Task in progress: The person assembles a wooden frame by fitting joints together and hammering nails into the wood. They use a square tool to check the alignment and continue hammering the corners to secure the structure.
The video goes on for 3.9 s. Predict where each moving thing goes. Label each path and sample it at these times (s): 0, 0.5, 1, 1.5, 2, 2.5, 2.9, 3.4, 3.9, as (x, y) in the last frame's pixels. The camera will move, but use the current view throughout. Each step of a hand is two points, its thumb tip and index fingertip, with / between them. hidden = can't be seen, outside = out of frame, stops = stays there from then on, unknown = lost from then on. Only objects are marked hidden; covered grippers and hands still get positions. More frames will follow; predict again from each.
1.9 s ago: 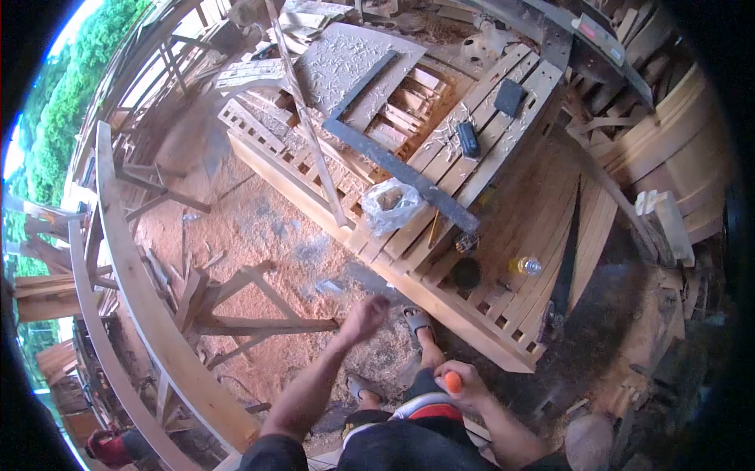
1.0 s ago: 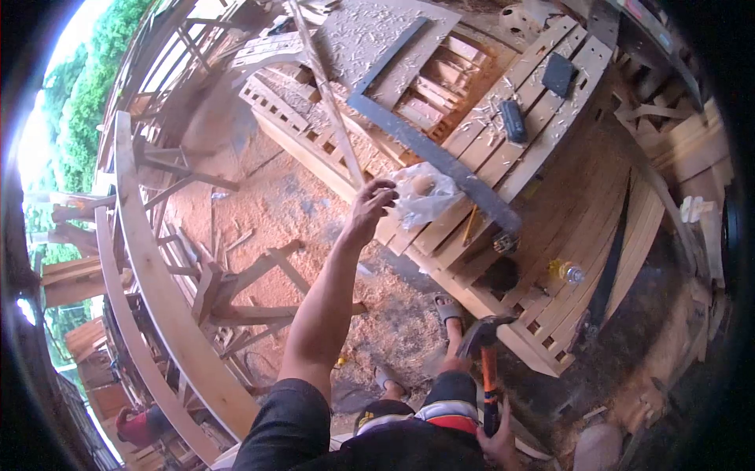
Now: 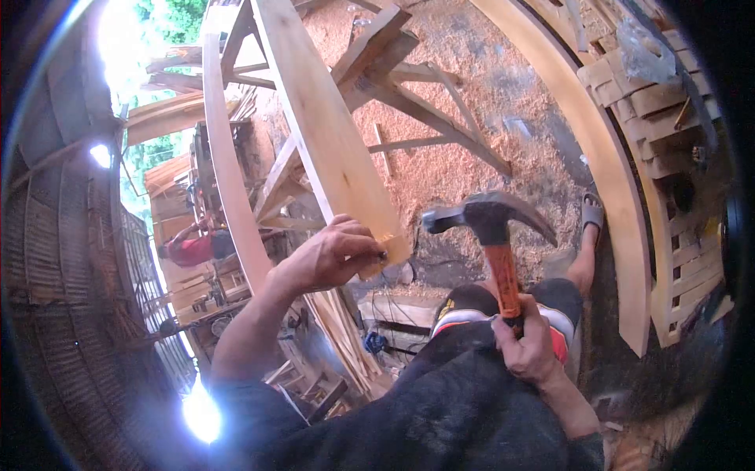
claw hammer with orange and black handle: (504, 273) (470, 301) (590, 276) (544, 295) (456, 297) (605, 300) (519, 285) (405, 295) (380, 277)
left hand: (373, 260)/(377, 253) (374, 265)/(380, 260) (373, 270)/(369, 241) (364, 281)/(345, 261) (359, 278)/(343, 260) (359, 281)/(339, 269) (359, 278)/(341, 266) (325, 277)/(316, 265) (318, 269)/(310, 260)
right hand: (499, 320)/(505, 303) (473, 338)/(482, 317) (528, 323)/(537, 304) (472, 335)/(474, 327) (457, 328)/(466, 320) (557, 319)/(567, 297) (513, 313)/(522, 300) (418, 290)/(427, 281) (379, 262)/(387, 254)

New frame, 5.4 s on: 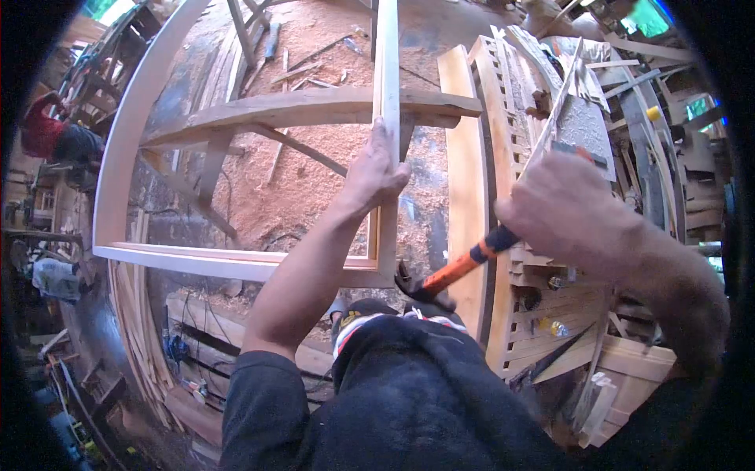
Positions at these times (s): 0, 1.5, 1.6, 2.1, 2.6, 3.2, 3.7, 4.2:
claw hammer with orange and black handle: (470, 259) (478, 278) (472, 274) (447, 291) (494, 320) (504, 331) (486, 376) (492, 373)
left hand: (403, 165)/(370, 120) (404, 169)/(382, 129) (408, 164)/(382, 118) (432, 190)/(435, 139) (484, 295)/(482, 291) (628, 235)/(630, 230) (558, 226)/(556, 221) (567, 222)/(562, 219)
right hand: (530, 221)/(537, 217) (543, 280)/(547, 280) (537, 269)/(540, 264) (489, 313)/(490, 306) (501, 354)/(501, 350) (499, 360)/(496, 358) (481, 390)/(479, 391) (486, 387)/(486, 387)

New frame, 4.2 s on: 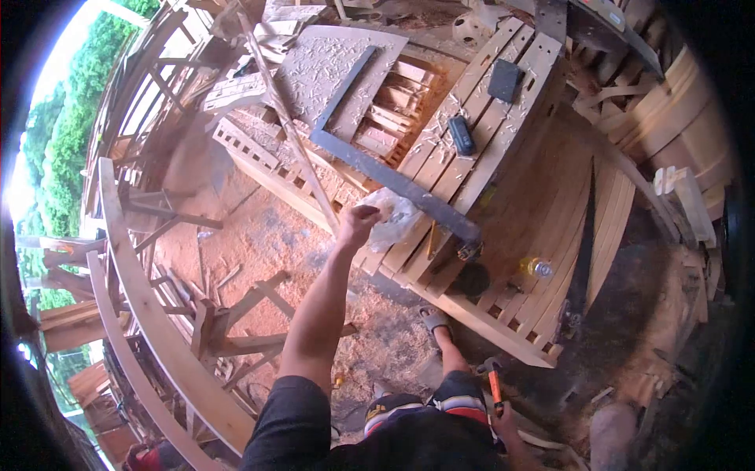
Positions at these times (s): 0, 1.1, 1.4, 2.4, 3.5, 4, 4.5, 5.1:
claw hammer with orange and black handle: (495, 390) (311, 464) (312, 466) (372, 437) (346, 457) (365, 466) (306, 466) (356, 461)
small metal nail: (377, 214) (268, 458) (268, 456) (272, 454) (272, 454) (272, 454) hidden hidden
left hand: (380, 214)/(377, 213) (260, 467)/(260, 463) (262, 467)/(261, 462) (272, 468)/(256, 463) stops
right hand: (492, 412)/(499, 406) outside/(317, 470) outside/(318, 470) (366, 459)/(360, 457) outside outside outside outside

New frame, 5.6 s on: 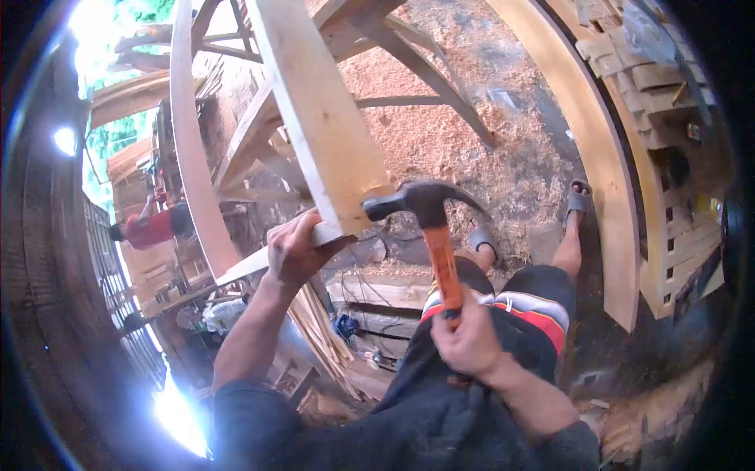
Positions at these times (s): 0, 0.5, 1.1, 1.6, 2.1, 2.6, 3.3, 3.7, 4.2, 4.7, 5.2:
claw hammer with orange and black handle: (444, 264) (490, 233) (465, 174) (436, 286) (442, 234) (562, 287) (578, 282) (626, 270) (655, 293) hidden hidden
left hand: (355, 242)/(328, 224) (350, 240)/(324, 217) (245, 269)/(237, 277) (243, 259)/(251, 256) (242, 262)/(247, 263) (243, 265)/(251, 265) (255, 236)/(256, 219) (309, 242)/(310, 222) unknown
right hand: (434, 316)/(440, 294) (472, 286)/(478, 260) (455, 234)/(467, 187) (422, 340)/(436, 310) (428, 312)/(442, 279) (543, 256)/(561, 215) (563, 310)/(575, 305) (617, 290)/(620, 295) (641, 311)/(643, 310) (671, 335)/(665, 338) (695, 255)/(689, 263)

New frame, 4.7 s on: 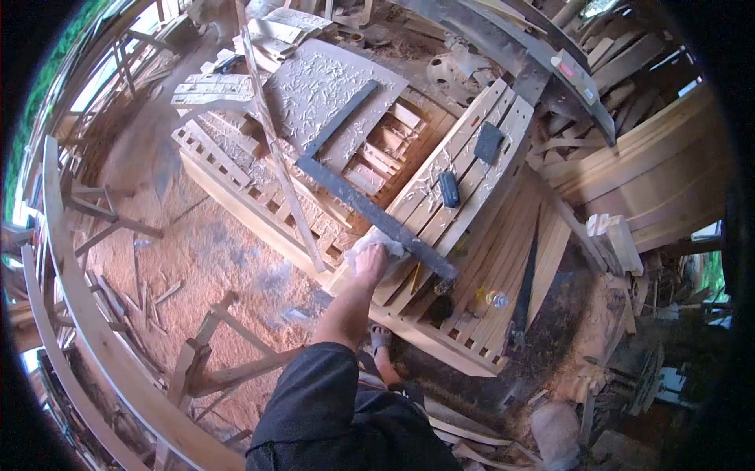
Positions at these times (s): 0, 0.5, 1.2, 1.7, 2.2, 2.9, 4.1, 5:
claw hammer with orange and black handle: hidden hidden (439, 368) (391, 432) outside outside outside outside
small metal nail: hidden (373, 253) hidden hidden hidden hidden outside outside
left hand: (380, 253)/(379, 255) (379, 252)/(376, 247) outside outside outside outside outside outside
right hand: (481, 426)/(480, 427) (466, 387)/(467, 390) (452, 382)/(455, 381) (394, 441)/(395, 440) outside outside outside outside

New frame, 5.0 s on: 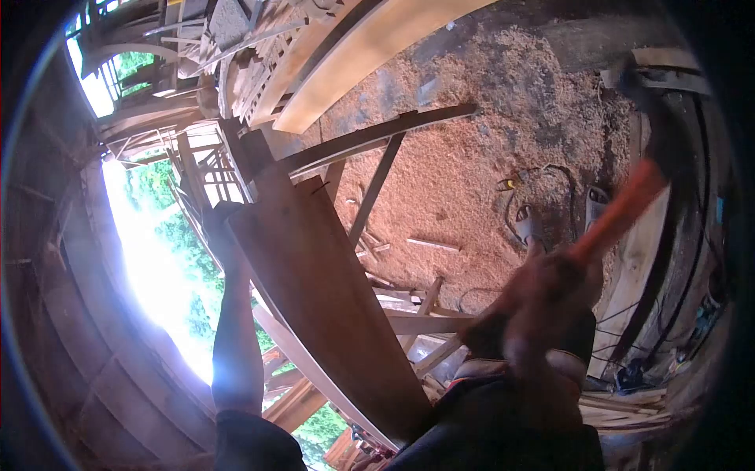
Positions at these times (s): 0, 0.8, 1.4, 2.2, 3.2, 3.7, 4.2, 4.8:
claw hammer with orange and black handle: (613, 221) (493, 232) (599, 208) (618, 273) (450, 248) hidden (322, 397) (653, 283)
left hand: (206, 211)/(237, 211) (204, 209)/(225, 214) (208, 212)/(228, 213) (213, 214)/(228, 211) (224, 210)/(239, 210) (230, 244)/(214, 233) (228, 250)/(228, 240) (228, 245)/(207, 235)
right hand: (490, 269)/(496, 270) (424, 288)/(430, 270) (466, 272)/(471, 261) (475, 270)/(469, 263) (434, 299)/(446, 289) unknown

